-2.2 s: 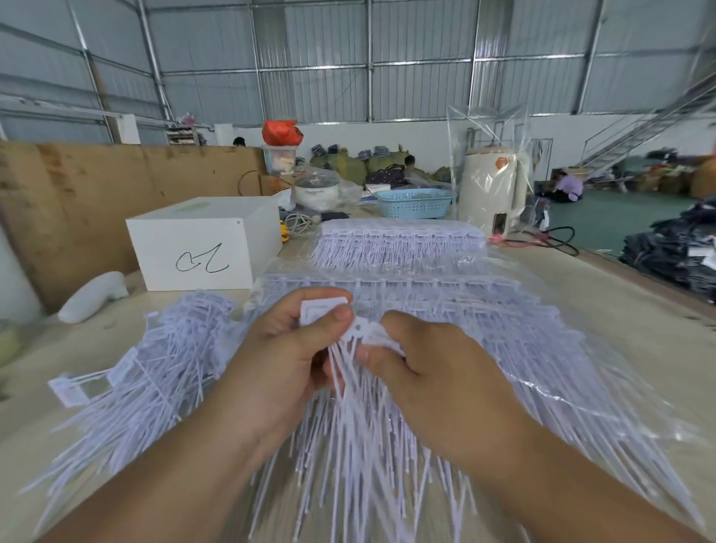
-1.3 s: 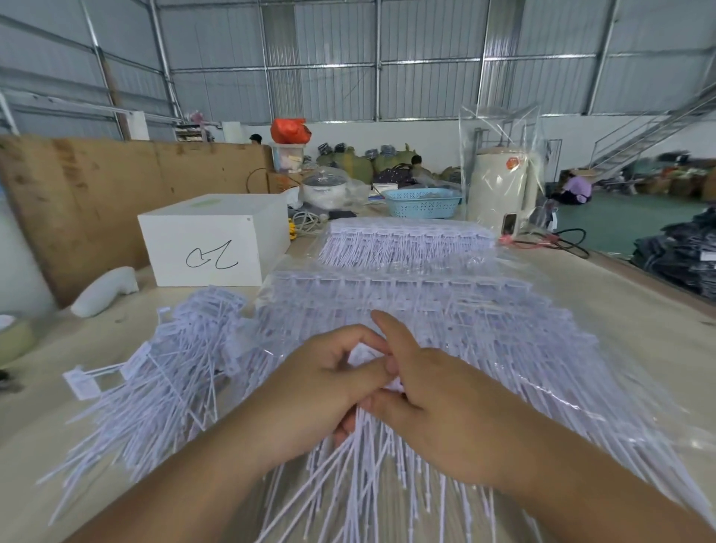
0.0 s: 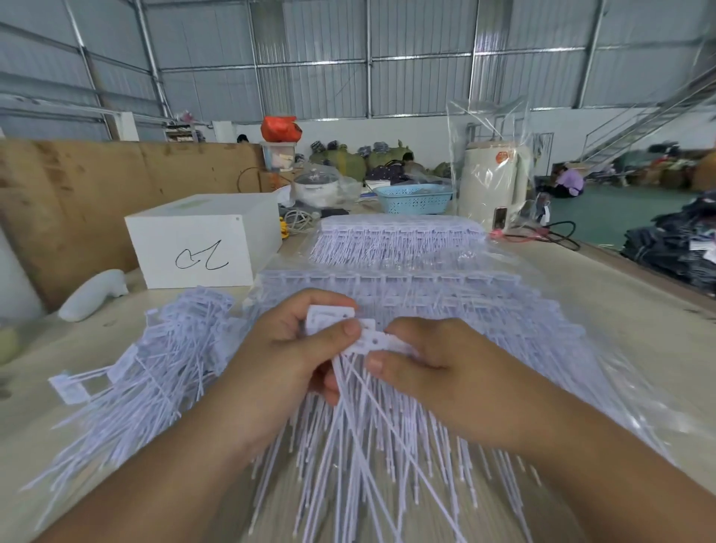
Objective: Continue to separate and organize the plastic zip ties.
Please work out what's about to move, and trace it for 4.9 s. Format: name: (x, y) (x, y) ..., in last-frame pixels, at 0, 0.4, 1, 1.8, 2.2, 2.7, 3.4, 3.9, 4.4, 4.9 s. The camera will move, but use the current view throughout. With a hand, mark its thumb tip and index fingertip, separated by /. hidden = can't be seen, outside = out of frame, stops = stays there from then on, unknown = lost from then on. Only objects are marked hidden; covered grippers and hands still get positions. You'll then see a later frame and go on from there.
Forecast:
bunch of white zip ties: (352, 381) (359, 368) (358, 389) (381, 352) (383, 356) (250, 287) (210, 340) (214, 347) hidden hidden
clear plastic bag: (470, 330) (470, 330) (470, 330) (470, 330) (470, 330) (470, 330) (457, 322) (450, 285) (450, 295) (446, 306)
left hand: (365, 331)/(366, 312) (348, 315)/(352, 301) (363, 320)/(383, 322) (412, 382)/(397, 319) (431, 423)/(436, 372) (260, 284)/(262, 301) (214, 337)/(192, 316) (352, 374)/(356, 391) (305, 329)/(291, 347) (335, 334)/(311, 366)
right hand: (360, 356)/(373, 376) (401, 283)/(419, 316) (344, 355)/(338, 332) (375, 318)/(382, 276) (385, 305)/(396, 267) (354, 339)/(359, 338) (362, 370)/(366, 332) (374, 350)/(387, 264) (355, 379)/(357, 324) (362, 397)/(369, 325)

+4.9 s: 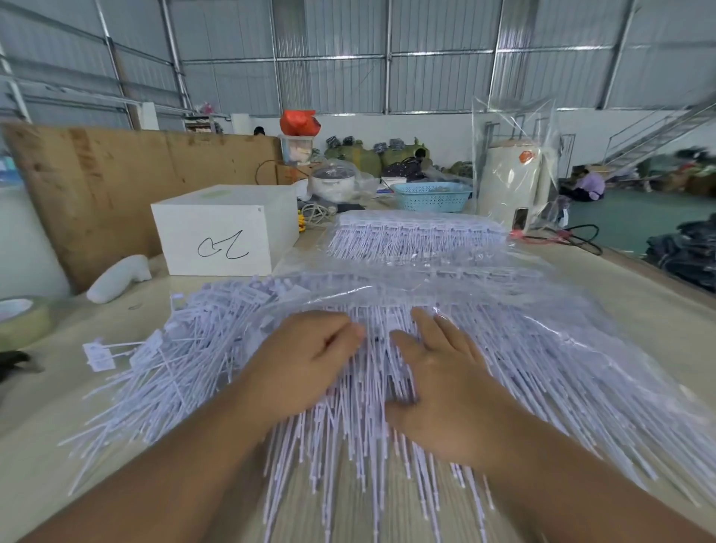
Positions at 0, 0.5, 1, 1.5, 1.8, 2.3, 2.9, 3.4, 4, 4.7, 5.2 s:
set of white zip ties: hidden hidden (383, 350) (383, 352) (378, 344) (386, 350) (394, 359) (389, 367) (383, 361) (387, 375) (387, 358)
clear plastic bag: (475, 302) (479, 295) (477, 296) (495, 296) stops
left hand: (359, 326)/(334, 357) (309, 302)/(310, 308) (315, 312)/(321, 286) (364, 327)/(357, 306) (347, 312)/(341, 294) (312, 313)/(318, 295) (352, 297)/(338, 323) (375, 287)/(371, 331) (345, 283)/(360, 315) (397, 315)/(401, 335) (348, 289)/(368, 299)
right hand: (382, 390)/(390, 319) (408, 390)/(409, 341) (417, 398)/(412, 346) (401, 396)/(405, 326) (393, 355)/(399, 305) (404, 316)/(413, 304) (411, 318)/(412, 299) (386, 332)/(422, 358) (385, 321)/(425, 359) (394, 340)/(419, 373) (396, 304)/(405, 320)

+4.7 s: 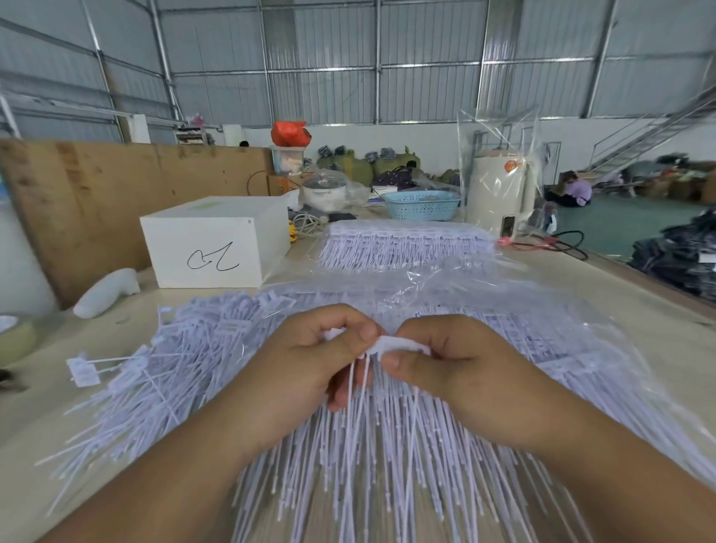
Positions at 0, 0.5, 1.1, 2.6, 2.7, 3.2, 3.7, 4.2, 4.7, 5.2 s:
set of white zip ties: (375, 386) (374, 369) (367, 389) (359, 383) (359, 383) (355, 361) (362, 398) (363, 377) (364, 393) (347, 372)
left hand: (382, 327)/(386, 346) (335, 301)/(354, 310) (367, 311)/(378, 343) (385, 330)/(377, 316) (364, 319)/(372, 311) (336, 294)/(343, 294) (410, 356)/(408, 343) (372, 324)/(378, 311) (388, 331)/(390, 315) (352, 324)/(351, 297)
right hand: (380, 351)/(405, 383) (381, 316)/(389, 331) (355, 358)/(365, 262) (363, 357)/(370, 364) (372, 355)/(406, 380) (421, 292)/(433, 317) (347, 371)/(360, 280) (381, 332)/(401, 360) (351, 368)/(357, 285) (377, 351)/(417, 380)

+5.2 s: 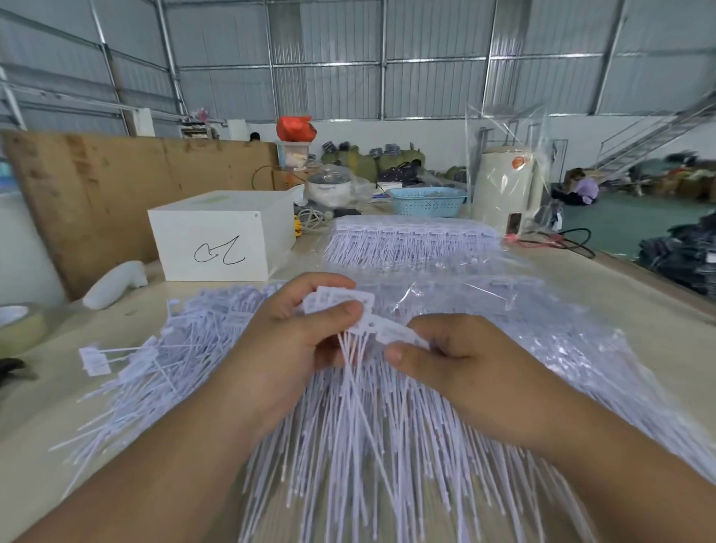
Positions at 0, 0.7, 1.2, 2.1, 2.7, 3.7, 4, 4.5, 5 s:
set of white zip ties: (356, 364) (372, 341) (368, 375) (368, 366) (361, 363) (360, 364) (368, 369) (387, 363) (366, 376)
left hand: (362, 316)/(361, 289) (330, 283)/(328, 267) (399, 318)/(388, 300) (376, 321)/(374, 290) (374, 328)/(365, 284) (367, 325)/(358, 280) (379, 330)/(363, 282) (383, 329)/(367, 284) (377, 316)/(372, 292)
right hand: (386, 343)/(426, 372) (431, 268)/(441, 324) (363, 360)/(361, 313) (380, 348)/(378, 309) (380, 356)/(406, 376) (369, 354)/(367, 346) (383, 368)/(416, 398) (418, 288)/(425, 328) (357, 348)/(345, 328)

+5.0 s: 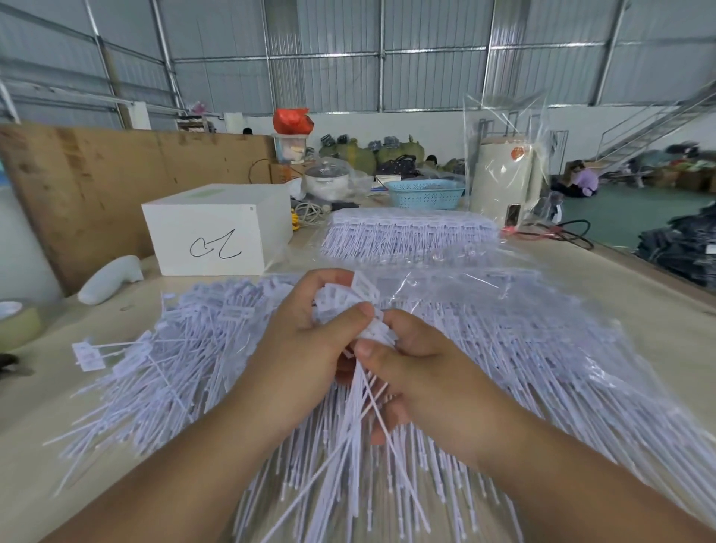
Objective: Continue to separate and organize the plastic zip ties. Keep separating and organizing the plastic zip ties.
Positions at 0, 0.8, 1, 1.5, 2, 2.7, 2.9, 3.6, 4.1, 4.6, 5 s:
set of white zip ties: (360, 369) (399, 337) (397, 336) (376, 337) (314, 305) (310, 304) (346, 316) (290, 287) (162, 235) (239, 318) (251, 334)
left hand: (372, 309)/(366, 284) (441, 385)/(374, 270) (443, 384)/(434, 319) (383, 356)/(412, 338) (333, 266)/(337, 279) (341, 272)/(327, 319) (372, 317)/(354, 345) (322, 279)/(311, 286) (181, 213)/(200, 217) (248, 304)/(231, 304) (288, 350)/(253, 269)
right hand: (351, 341)/(339, 320) (394, 296)/(397, 277) (394, 290)/(408, 269) (378, 303)/(370, 301) (333, 373)/(335, 362) (306, 415)/(360, 438) (369, 320)/(418, 249) (344, 341)/(356, 297) (382, 392)/(366, 367) (424, 403)/(386, 382) (427, 402)/(383, 382)

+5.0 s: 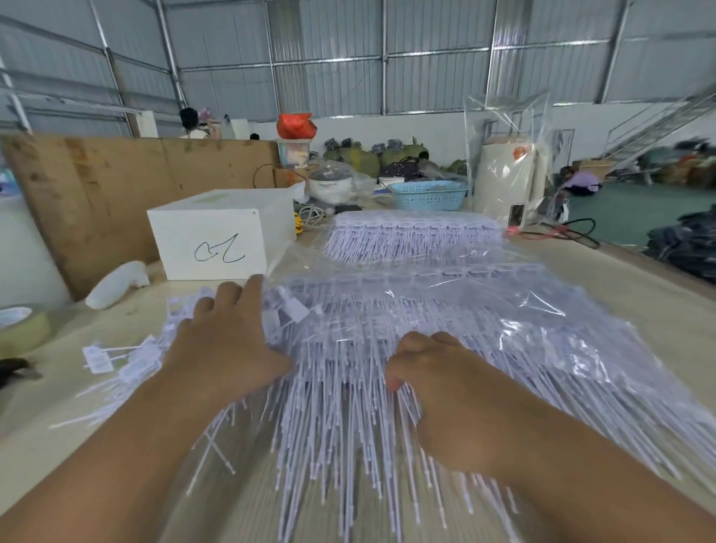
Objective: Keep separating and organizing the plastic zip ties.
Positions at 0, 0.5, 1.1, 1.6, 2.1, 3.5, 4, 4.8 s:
set of white zip ties: (252, 336) (237, 330) (237, 330) hidden hidden hidden hidden hidden
strip of white zip ties: hidden hidden (381, 354) (381, 354) (399, 376) (401, 359) (405, 366) (413, 358)
clear plastic bag: (481, 305) (481, 310) (470, 293) (474, 295) (480, 293) (474, 275) stops
left hand: (289, 352)/(253, 272) (271, 328)/(274, 313) (338, 358)/(345, 336) (353, 344)/(337, 324) (380, 344)/(357, 352) (363, 346)/(358, 292) (368, 338)/(367, 302) (382, 364)/(373, 319)
right hand: (426, 402)/(382, 383) (388, 366)/(383, 370) (413, 345)/(406, 332) (414, 357)/(387, 306) (420, 350)/(399, 322) (412, 317)/(410, 278) (416, 339)/(415, 318) (427, 319)/(447, 334)

